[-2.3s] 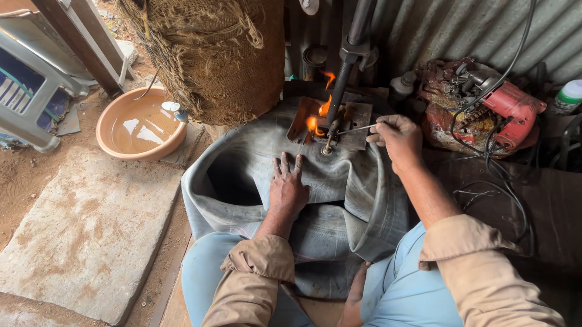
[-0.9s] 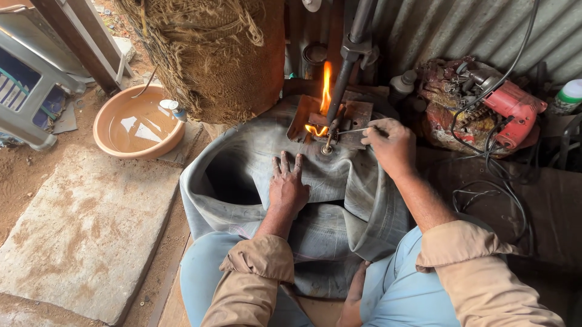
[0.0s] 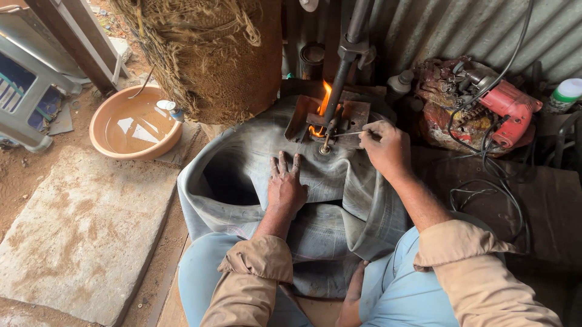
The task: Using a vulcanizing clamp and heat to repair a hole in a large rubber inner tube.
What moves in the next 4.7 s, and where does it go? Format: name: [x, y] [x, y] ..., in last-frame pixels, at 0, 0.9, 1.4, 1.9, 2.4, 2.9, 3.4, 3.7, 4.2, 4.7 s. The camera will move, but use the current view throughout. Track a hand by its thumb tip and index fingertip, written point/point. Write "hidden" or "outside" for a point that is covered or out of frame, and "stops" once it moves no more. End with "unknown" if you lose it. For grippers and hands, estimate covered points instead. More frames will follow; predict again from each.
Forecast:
thin metal rod: [349, 134] [342, 138] [341, 139] [345, 135] [345, 130] [326, 142] [325, 141] [329, 137] [318, 147] [319, 143]
right hand: [363, 131]/[365, 130] [346, 146]/[348, 141] [345, 147]/[346, 142] [358, 135]/[359, 132] [356, 133]/[359, 129] [319, 159]/[320, 154] [319, 157]/[322, 157] [319, 155]/[323, 155] [313, 166]/[310, 158] [313, 160]/[314, 153]

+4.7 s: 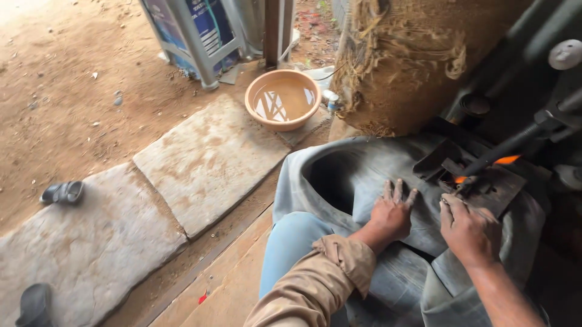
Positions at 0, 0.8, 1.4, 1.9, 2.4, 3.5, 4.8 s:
thin metal rod: [457, 190] [504, 189] [507, 197] [497, 200] [493, 199] [499, 195] [489, 193]
left hand: [402, 219]/[414, 189] [403, 226]/[414, 190] [406, 226]/[415, 189] [407, 226]/[415, 189] [407, 226]/[415, 189] [409, 204]/[407, 178] [419, 181]/[410, 177]
right hand: [442, 203]/[445, 196] [525, 199]/[534, 199] [529, 205]/[533, 202] [512, 205]/[514, 202] [511, 203]/[513, 201] [513, 204]/[518, 202] [502, 203]/[506, 201]

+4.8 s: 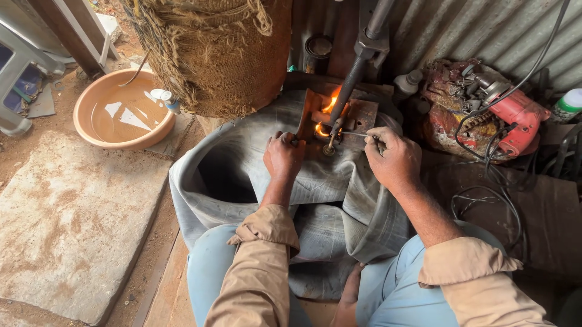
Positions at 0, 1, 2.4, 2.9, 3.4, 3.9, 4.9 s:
thin metal rod: [356, 134] [360, 131] [358, 133] [350, 138] [344, 143] [352, 139] [361, 133]
left hand: [304, 143]/[295, 143] [295, 153]/[281, 146] [303, 172]/[276, 147] stops
right hand: [368, 138]/[370, 135] [374, 135]/[377, 131] [371, 138]/[371, 132] [354, 152]/[354, 146] [341, 161]/[342, 155] [357, 148]/[358, 142] [369, 140]/[372, 136]

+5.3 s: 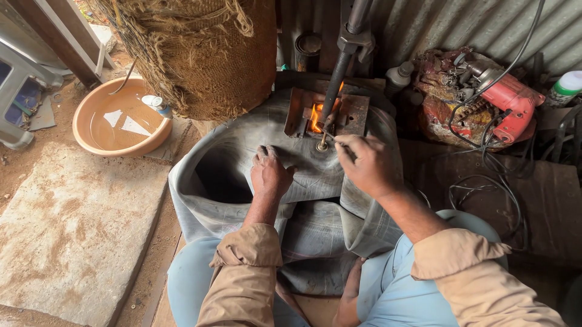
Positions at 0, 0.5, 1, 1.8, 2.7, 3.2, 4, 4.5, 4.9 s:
thin metal rod: [331, 136] [324, 139] [319, 141] [346, 121] [367, 119] [361, 114] stops
left hand: [296, 170]/[268, 147] [296, 171]/[268, 147] [295, 170]/[268, 147] [295, 170]/[268, 147] [323, 241]/[311, 224] [323, 258]/[310, 235] [327, 258]/[315, 238] stops
right hand: [337, 144]/[339, 139] [320, 156]/[320, 150] [318, 160]/[319, 152] [361, 127]/[363, 122] [378, 122]/[378, 114] [384, 116]/[384, 107] stops

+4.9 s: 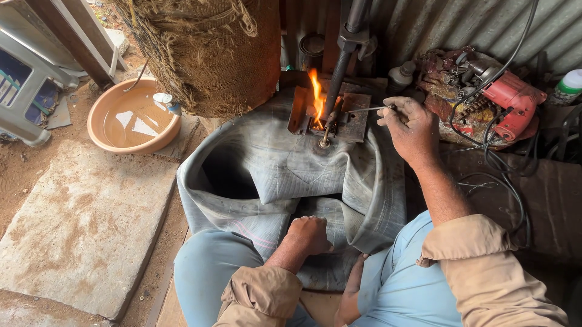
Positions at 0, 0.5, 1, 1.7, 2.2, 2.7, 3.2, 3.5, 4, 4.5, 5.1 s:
thin metal rod: [365, 109] [364, 111] [404, 79] hidden hidden hidden hidden hidden hidden hidden hidden
clamp screw with T-handle: [356, 15] [356, 15] [356, 15] [356, 15] outside outside outside outside outside [362, 6] [362, 6]
left hand: [330, 250]/[318, 232] [330, 251]/[319, 231] [330, 249]/[319, 231] [338, 230]/[329, 207] [386, 1]/outside outside outside outside outside [353, 18]/outside [274, 203]/[259, 200]
right hand: [387, 110]/[386, 103] [386, 110]/[385, 103] [418, 84]/[421, 77] outside outside outside outside outside outside [388, 109]/[395, 90] [453, 142]/[448, 141]

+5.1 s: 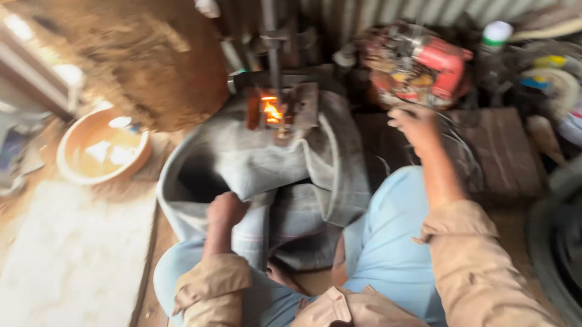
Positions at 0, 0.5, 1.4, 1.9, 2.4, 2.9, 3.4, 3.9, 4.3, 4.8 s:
left hand: [251, 203]/[237, 204] [266, 214]/[256, 207] [260, 190]/[242, 172] [268, 196]/[252, 174] [269, 198]/[256, 177] [281, 202]/[268, 176] [281, 215]/[270, 197] [281, 215]/[271, 201] stops
right hand: [397, 114]/[393, 113] [370, 131]/[370, 128] [315, 154]/[308, 128] [319, 174]/[305, 150] [313, 173]/[306, 147] [316, 158]/[313, 137] [309, 176]/[300, 149] [312, 178]/[304, 153] [314, 182]/[310, 160] [311, 182]/[317, 170]

